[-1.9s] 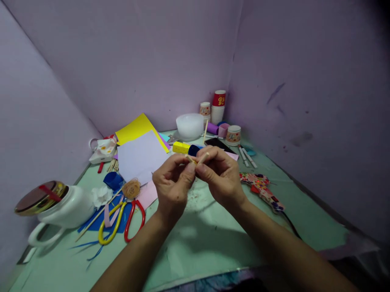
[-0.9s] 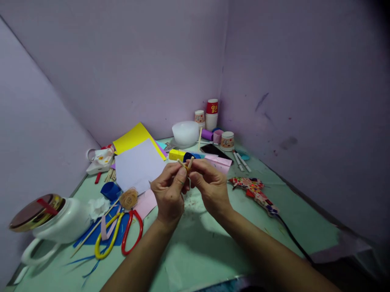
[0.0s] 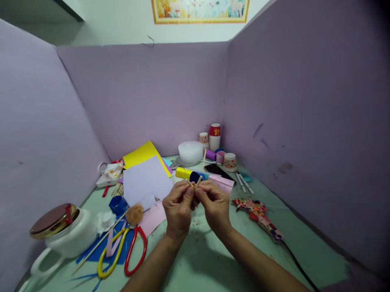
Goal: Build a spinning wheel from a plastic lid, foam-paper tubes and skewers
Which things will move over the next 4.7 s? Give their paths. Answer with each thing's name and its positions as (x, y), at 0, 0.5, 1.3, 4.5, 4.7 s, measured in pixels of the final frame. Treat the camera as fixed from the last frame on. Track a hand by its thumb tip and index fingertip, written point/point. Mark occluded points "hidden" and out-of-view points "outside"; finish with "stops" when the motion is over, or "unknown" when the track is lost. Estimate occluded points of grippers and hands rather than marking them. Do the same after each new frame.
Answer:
V-shaped pair of tied wooden sticks: (195, 186) (185, 188) (176, 206) stops
pair of wooden sticks: hidden hidden hidden (109, 193) (84, 190)
left hand: (195, 186)/(197, 190) (184, 183)/(179, 174) (175, 205)/(168, 192) unknown
right hand: (196, 188)/(194, 190) (219, 182)/(217, 180) (190, 229)/(187, 225) (111, 189)/(110, 192) (90, 175)/(92, 178)

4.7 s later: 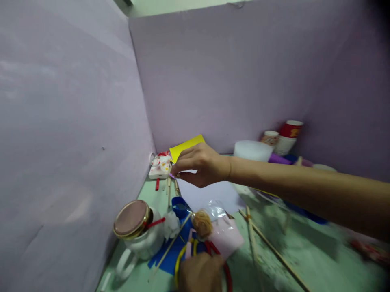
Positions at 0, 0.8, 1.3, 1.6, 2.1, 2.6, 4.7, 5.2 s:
V-shaped pair of tied wooden sticks: (252, 226) (253, 226) (234, 195) (231, 197) stops
pair of wooden sticks: (169, 191) (262, 263) (235, 217) (228, 216) (311, 284) (381, 275) (282, 244) (281, 246)
clear bag of rubber bands: (204, 222) (204, 222) (204, 222) (204, 222) (204, 222) (204, 222) (204, 218) (202, 213)
left hand: (217, 270)/(225, 266) (270, 284)/outside (235, 236)/(229, 239) (231, 233)/(222, 235) outside outside (198, 214)/(194, 206) (191, 206)/(186, 196)
right hand: (177, 174)/(174, 176) outside (295, 247)/(291, 249) (291, 245)/(288, 245) (308, 259)/(280, 248) outside (253, 224)/(251, 223) (252, 225)/(247, 223)

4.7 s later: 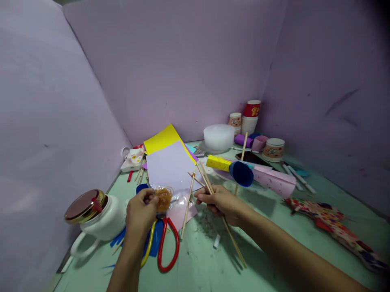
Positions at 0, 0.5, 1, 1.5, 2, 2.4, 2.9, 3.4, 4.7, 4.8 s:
pair of wooden sticks: (219, 211) (219, 212) (217, 204) (217, 211) (219, 211) (221, 207) (250, 220) (246, 222) (257, 215) (257, 205)
clear bag of rubber bands: (162, 200) (158, 196) (167, 195) (178, 199) (181, 202) (177, 199) stops
yellow rubber band: hidden hidden hidden hidden hidden (194, 195) (215, 222) (220, 211) (243, 207) (240, 212)
left hand: (156, 197)/(155, 191) (147, 191)/(145, 183) (155, 190)/(153, 182) (168, 192)/(165, 185) (171, 192)/(168, 187) (167, 192)/(164, 186) (183, 196)/(178, 186) (229, 215)/(221, 229) (245, 205)/(244, 206) (241, 216)/(242, 218)
right hand: (199, 198)/(197, 197) (199, 199)/(195, 198) (195, 196)/(192, 191) (195, 195)/(192, 198) (195, 201)/(194, 206) (198, 197)/(199, 200) (219, 216)/(223, 219) (222, 216)/(222, 217) (258, 205)/(243, 211) (257, 202)/(243, 211)

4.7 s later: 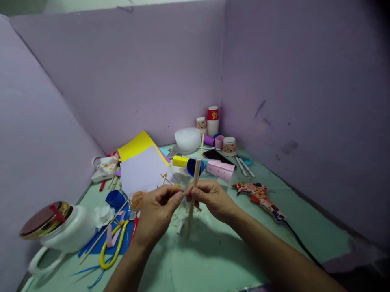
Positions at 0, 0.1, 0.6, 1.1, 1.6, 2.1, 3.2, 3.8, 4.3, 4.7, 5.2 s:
pair of wooden sticks: (193, 197) (194, 190) (194, 201) (185, 197) (186, 194) (186, 190) (184, 196) (182, 194) (184, 198) (186, 183) (185, 187)
yellow rubber band: (184, 193) (186, 198) hidden hidden hidden hidden hidden hidden (185, 182) (186, 187) (188, 193)
left hand: (184, 192)/(186, 193) (184, 201)/(188, 202) (191, 219)/(187, 228) (181, 213)/(174, 229) (181, 212)/(177, 227) (180, 210)/(176, 226) (182, 198)/(182, 199) (178, 198)/(176, 208) (184, 181)/(191, 188) (187, 200)/(198, 186) (190, 212)/(200, 212)
right hand: (190, 189)/(187, 197) (190, 187)/(188, 197) (191, 198)/(193, 213) (184, 198)/(182, 195) (190, 186)/(181, 189) (188, 186)/(180, 189) (187, 189)/(180, 193) (183, 187)/(175, 192) (184, 189)/(179, 198) stops

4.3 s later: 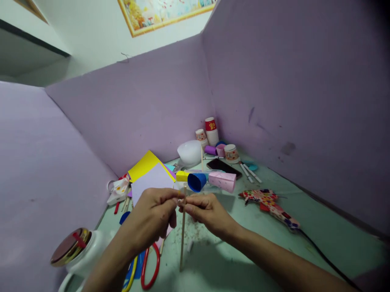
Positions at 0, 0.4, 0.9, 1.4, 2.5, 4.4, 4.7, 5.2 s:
pair of wooden sticks: (184, 216) (185, 201) (184, 205) (183, 210) (188, 205) hidden (194, 203) (197, 202)
yellow rubber band: (182, 200) (185, 205) (187, 210) (184, 222) (175, 229) hidden (201, 218) (196, 200)
left hand: (180, 200)/(190, 205) (186, 218)/(195, 202) (191, 229)/(200, 228) (192, 243)/(196, 248) (177, 231)/(186, 217) (219, 210)/(227, 215) (198, 250)/(192, 260) (189, 196)/(195, 182)
right hand: (183, 207)/(180, 215) (183, 205)/(179, 215) (183, 206)/(181, 216) (180, 211)/(178, 216) (185, 207)/(181, 211) (197, 203)/(203, 209) (191, 203)/(188, 206) (189, 210)/(186, 215)

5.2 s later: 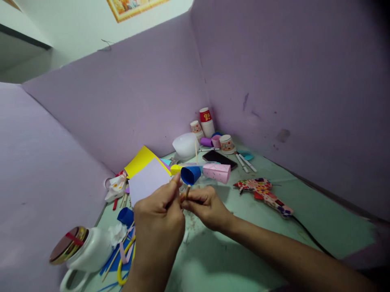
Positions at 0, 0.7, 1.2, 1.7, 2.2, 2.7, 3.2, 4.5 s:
pair of wooden sticks: (187, 196) (185, 213) (187, 194) (191, 188) (186, 198) (182, 199) (183, 204) (191, 204)
yellow rubber band: (185, 195) (186, 193) (186, 192) (190, 199) (193, 208) (172, 207) (179, 200) hidden
left hand: (177, 191)/(184, 177) (194, 170)/(195, 169) (174, 204)/(185, 193) (185, 203)/(190, 204) (205, 243)/(195, 250) (177, 221)/(166, 205) (161, 206)/(170, 191) (178, 198)/(194, 200)
right hand: (179, 205)/(177, 210) (183, 204)/(192, 214) (181, 202)/(179, 203) (185, 199)/(189, 208) (183, 198)/(180, 198) (180, 200)/(178, 201) (181, 204)/(177, 206) (182, 202)/(187, 213)

